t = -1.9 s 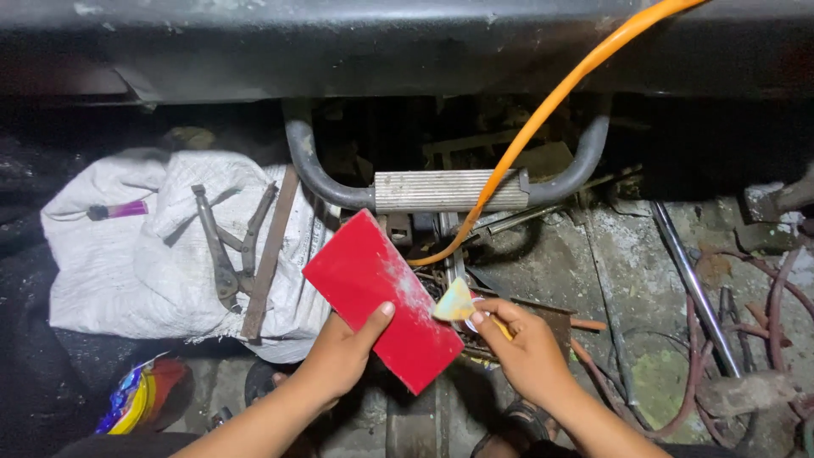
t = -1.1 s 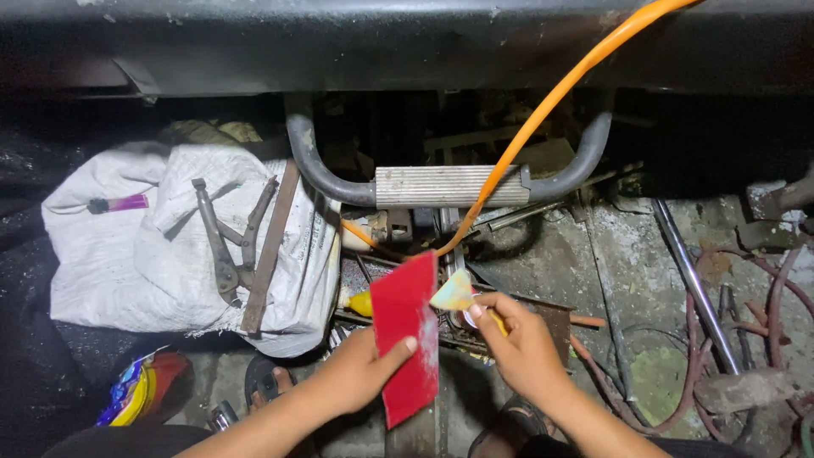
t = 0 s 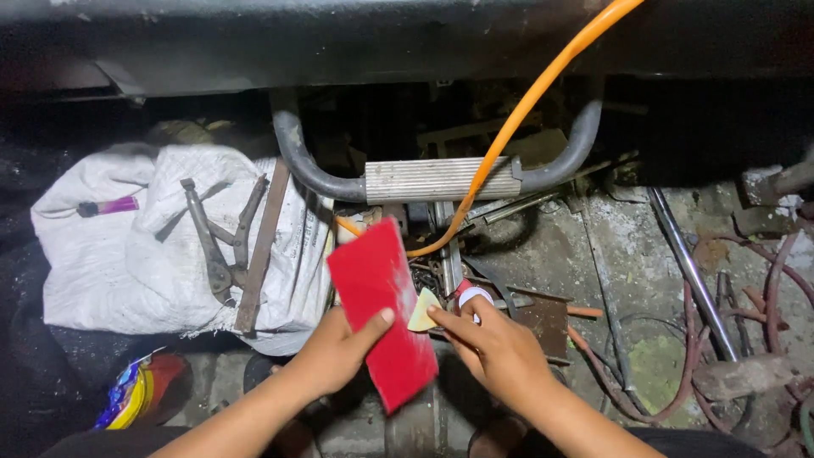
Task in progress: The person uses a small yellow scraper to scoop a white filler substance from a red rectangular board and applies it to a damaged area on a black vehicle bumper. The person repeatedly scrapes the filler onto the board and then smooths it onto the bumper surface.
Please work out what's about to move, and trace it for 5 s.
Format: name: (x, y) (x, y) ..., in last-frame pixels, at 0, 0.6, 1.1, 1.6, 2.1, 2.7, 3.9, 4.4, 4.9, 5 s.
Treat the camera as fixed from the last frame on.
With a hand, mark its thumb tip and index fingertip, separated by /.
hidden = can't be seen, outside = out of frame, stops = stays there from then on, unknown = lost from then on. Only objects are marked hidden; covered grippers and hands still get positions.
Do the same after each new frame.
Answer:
red rectangular board: (383, 313) (419, 335) (382, 313) (364, 284) (419, 317) (394, 311) (358, 254) (345, 171) (334, 136) (331, 130)
small yellow scraper: (429, 314) (439, 308) (448, 302) (427, 315) (445, 321) (427, 305) (507, 216) (507, 173) outside outside
left hand: (390, 313)/(388, 334) (391, 353)/(420, 304) (389, 309)/(395, 317) (369, 286)/(383, 297) (407, 345)/(423, 291) (403, 317)/(410, 327) (362, 253)/(374, 265) (341, 169)/(364, 172) (334, 140)/(350, 138) (331, 135)/(353, 134)
right hand: (457, 339)/(432, 313) (440, 328)/(429, 331) (459, 317)/(442, 296) (447, 343)/(433, 312) (448, 326)/(431, 323) (449, 332)/(433, 300) (523, 241)/(506, 225) (523, 196)/(513, 187) (545, 0)/outside outside

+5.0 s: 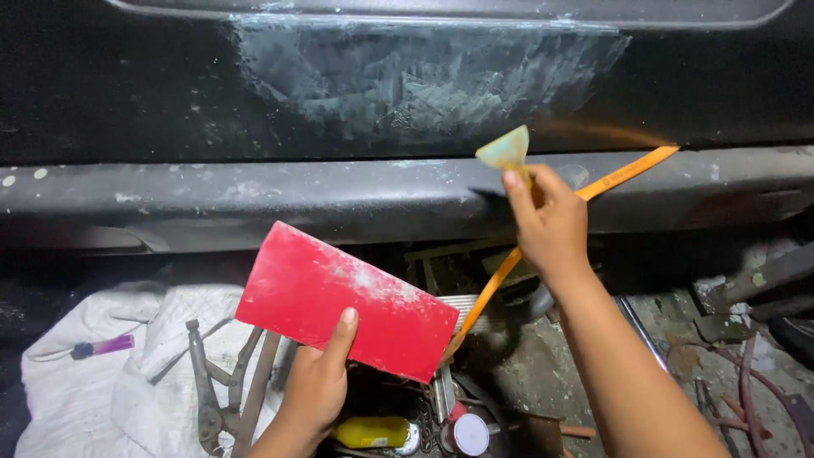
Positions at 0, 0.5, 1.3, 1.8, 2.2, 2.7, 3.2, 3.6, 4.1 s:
red rectangular board: (347, 303) (342, 300) (350, 307) (351, 310) (348, 294) (335, 292) (340, 298) (341, 305) (332, 308)
small yellow scraper: (509, 155) (502, 123) (499, 120) (493, 118) (450, 128) (442, 124) (438, 121) (437, 116) (444, 121)
left hand: (349, 312)/(364, 301) (347, 310)/(359, 304) (355, 313)/(361, 301) (355, 318)/(365, 304) (343, 298)/(360, 287) (327, 296)/(362, 299) (333, 304)/(366, 306) (335, 310)/(362, 309) (327, 316)/(352, 310)
right hand: (513, 176)/(507, 187) (515, 132)/(530, 171) (508, 126)/(499, 165) (506, 124)/(477, 154) (463, 138)/(474, 173) (453, 136)/(437, 155) (446, 130)/(424, 151) (445, 125)/(418, 146) (450, 135)/(426, 152)

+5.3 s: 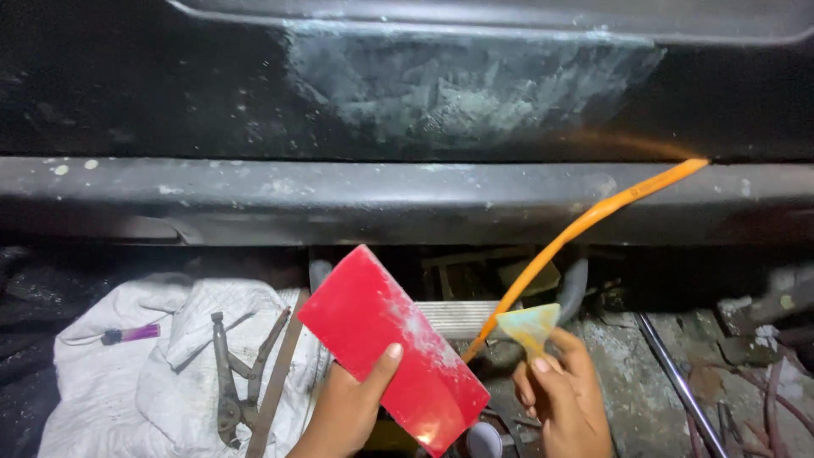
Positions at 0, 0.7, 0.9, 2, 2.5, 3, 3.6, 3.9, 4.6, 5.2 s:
red rectangular board: (393, 350) (415, 409) (413, 419) (409, 428) (407, 442) (397, 429) (409, 442) outside (380, 413) (428, 435)
small yellow scraper: (532, 333) (471, 422) (473, 432) (465, 420) (482, 414) (467, 417) (460, 427) (476, 413) (464, 436) (448, 439)
left hand: (395, 350)/(397, 344) (410, 395)/(420, 381) (407, 409)/(422, 397) (423, 434)/(420, 419) (407, 418)/(413, 424) (385, 403)/(393, 393) (417, 442)/(421, 449) (427, 457)/outside (396, 433)/(403, 422) outside/(444, 409)
right hand: (539, 361)/(532, 332) (509, 435)/(480, 411) (511, 450)/(485, 421) (482, 439)/(470, 424) (503, 440)/(493, 421) (504, 443)/(471, 411) (471, 443)/(465, 431) (488, 438)/(487, 409) (475, 451)/(470, 454) (460, 446)/outside

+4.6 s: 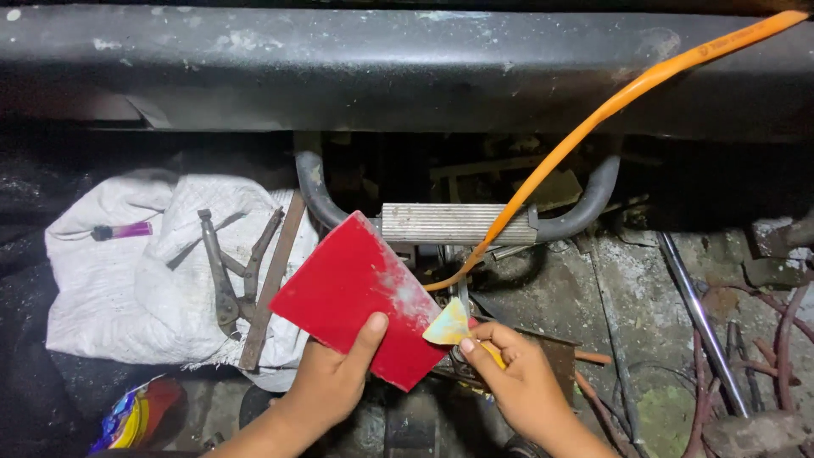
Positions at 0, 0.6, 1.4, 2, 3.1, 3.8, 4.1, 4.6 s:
red rectangular board: (362, 303) (414, 326) (353, 289) (439, 360) (372, 312) (390, 327) (405, 347) (378, 319)
small yellow scraper: (455, 329) (439, 333) (440, 329) hidden (456, 313) (451, 325) (465, 302) (440, 328)
left hand: (378, 321)/(388, 313) (413, 348)/(432, 301) (364, 295)/(373, 311) (420, 375)/(442, 325) (365, 297)/(372, 294) (396, 332)/(405, 334) (409, 342)/(415, 347) (376, 306)/(386, 310)
right hand: (466, 343)/(461, 347) (451, 339)/(452, 350) (470, 357)/(445, 327) (457, 346)/(460, 368) (503, 346)/(463, 315) (469, 333)/(455, 340) (483, 321)/(467, 314) (468, 357)/(451, 322)

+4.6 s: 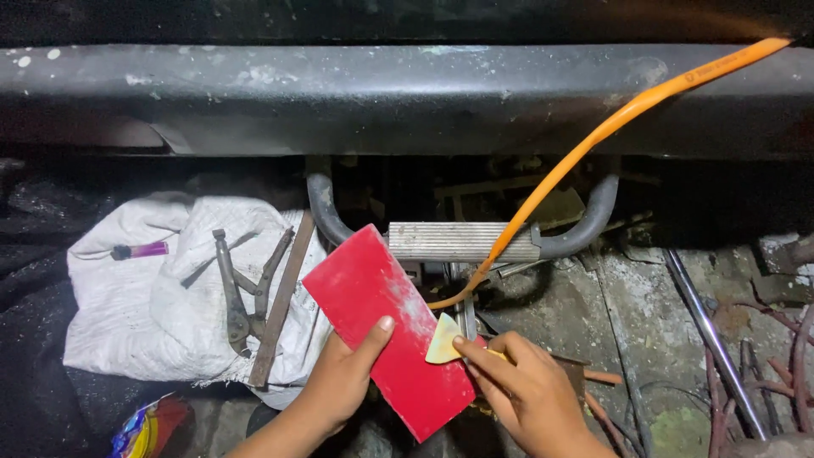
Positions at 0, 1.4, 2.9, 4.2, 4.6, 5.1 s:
red rectangular board: (388, 333) (387, 327) (398, 342) (403, 350) (404, 350) (408, 355)
small yellow scraper: (449, 342) (460, 339) (471, 331) stops
left hand: (386, 320)/(396, 325) (391, 329)/(400, 338) (402, 343)/(408, 339) (413, 356)/(420, 350) (414, 355)/(420, 345) (415, 358)/(424, 353)
right hand: (477, 371)/(460, 336) (477, 351)/(462, 353) (487, 344)/(475, 348) stops

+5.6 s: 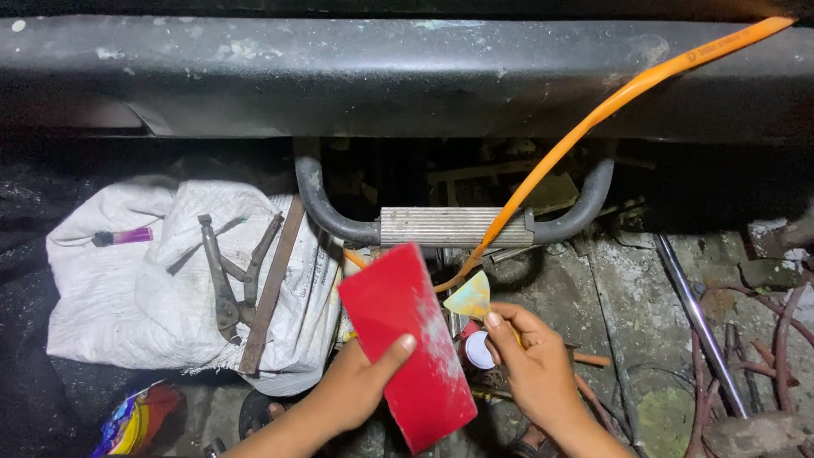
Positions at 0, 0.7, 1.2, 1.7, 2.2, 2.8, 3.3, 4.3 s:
red rectangular board: (407, 347) (393, 340) (406, 348) (385, 333) (412, 352) (382, 316) (402, 336) (389, 325)
small yellow scraper: (474, 302) (442, 339) (457, 317) (439, 334) (470, 294) (455, 327) (459, 320) (440, 323)
left hand: (408, 339)/(415, 353) (391, 327)/(405, 321) (399, 331)/(412, 335) (387, 320)/(399, 318) (418, 351)/(427, 361) (392, 323)/(404, 329) (408, 340)/(417, 338) (393, 321)/(410, 323)
right hand: (492, 316)/(477, 314) (465, 362)/(446, 334) (482, 340)/(467, 308) (462, 364)/(445, 328) (492, 327)/(477, 297) (468, 339)/(458, 336) (475, 335)/(467, 322) (462, 358)/(452, 323)

